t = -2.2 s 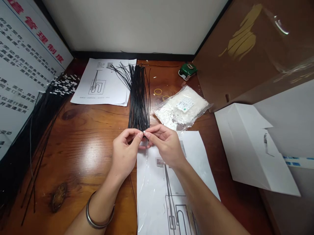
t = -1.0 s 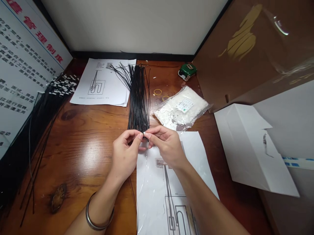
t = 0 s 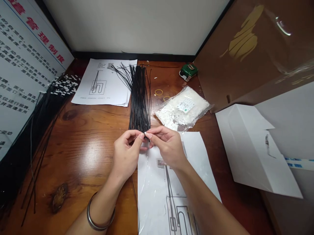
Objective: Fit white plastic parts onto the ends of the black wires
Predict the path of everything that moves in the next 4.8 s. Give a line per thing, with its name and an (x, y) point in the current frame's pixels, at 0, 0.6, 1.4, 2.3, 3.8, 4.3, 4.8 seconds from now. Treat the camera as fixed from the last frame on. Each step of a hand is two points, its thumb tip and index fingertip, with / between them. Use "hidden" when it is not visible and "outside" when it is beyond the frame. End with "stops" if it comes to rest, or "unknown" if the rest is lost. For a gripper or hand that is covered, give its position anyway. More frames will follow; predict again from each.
small white plastic connector: (145, 134) (147, 134) (148, 138) stops
left hand: (146, 133)/(144, 137) (147, 135)/(145, 138) (149, 137)/(147, 142) (147, 139)/(146, 148) (149, 138)/(145, 141) (150, 138)/(146, 142) (152, 140)/(148, 145)
right hand: (146, 134)/(148, 135) (148, 132)/(148, 140) (150, 137)/(153, 148) (150, 138)/(156, 151) (148, 137)/(151, 151) (150, 136)/(153, 148) (149, 139)/(155, 151)

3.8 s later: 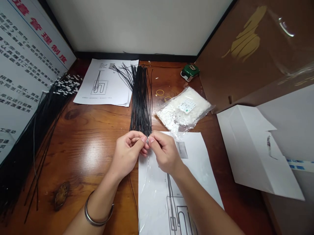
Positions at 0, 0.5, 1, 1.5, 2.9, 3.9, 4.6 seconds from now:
right hand: (150, 137)/(152, 151) (152, 136)/(154, 148) (150, 139)/(156, 151) (148, 139)/(153, 152) (153, 136)/(159, 147) (152, 137)/(157, 149) (150, 139)/(154, 152)

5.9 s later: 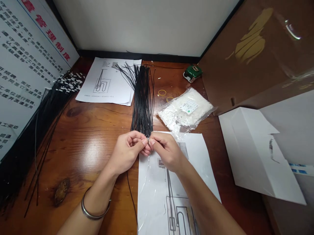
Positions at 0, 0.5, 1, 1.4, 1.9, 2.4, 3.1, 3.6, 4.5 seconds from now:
left hand: (155, 141)/(149, 144) (153, 142)/(147, 143) (150, 136)/(146, 140) (152, 137)/(148, 141) stops
right hand: (150, 139)/(155, 153) (150, 139)/(155, 152) (151, 135)/(152, 144) (151, 137)/(150, 146) (150, 140)/(151, 149) (153, 136)/(151, 145) (153, 137)/(153, 148) stops

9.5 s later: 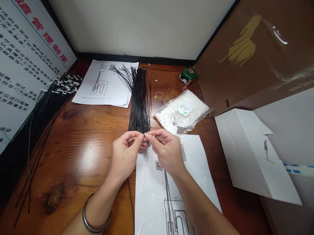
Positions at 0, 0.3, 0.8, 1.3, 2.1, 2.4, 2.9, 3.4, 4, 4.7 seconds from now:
single black wire: (130, 191) (130, 190) (130, 190) (130, 191) (131, 192) (131, 191) (130, 191) (134, 189) (159, 188) (154, 188)
small white plastic connector: (145, 134) (145, 134) (145, 134) (144, 135) (143, 135) (144, 134) (144, 135) (149, 133) (151, 139) (150, 141)
left hand: (145, 135)/(144, 137) (146, 136)/(145, 137) (145, 135)/(144, 137) (145, 136)/(144, 138) (143, 134)/(142, 137) (145, 134)/(143, 137) (146, 136)/(145, 138) (143, 134)/(144, 135) (148, 142)/(155, 137) (148, 142)/(154, 140)
right hand: (146, 135)/(147, 136) (146, 134)/(147, 134) (145, 135)/(146, 136) (146, 136)/(146, 138) (144, 138)/(145, 139) (146, 134)/(145, 133) (146, 135)/(144, 139) (150, 133)/(149, 139) (151, 137)/(152, 145) (150, 137)/(152, 146)

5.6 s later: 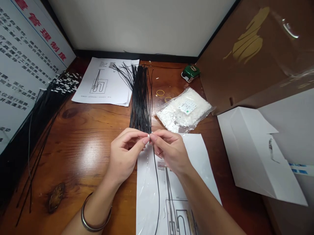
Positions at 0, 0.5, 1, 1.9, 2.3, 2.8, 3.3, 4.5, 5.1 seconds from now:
single black wire: (158, 187) (158, 186) (145, 185) (143, 185) (149, 186) (138, 186) (143, 186) (141, 186) (144, 185)
right hand: (151, 135)/(149, 140) (151, 136)/(149, 143) (150, 138)/(149, 145) (148, 138)/(143, 141) (149, 139)/(143, 139) (148, 138)/(143, 141) (147, 137)/(140, 139) (148, 138)/(144, 143) (148, 138)/(143, 142)

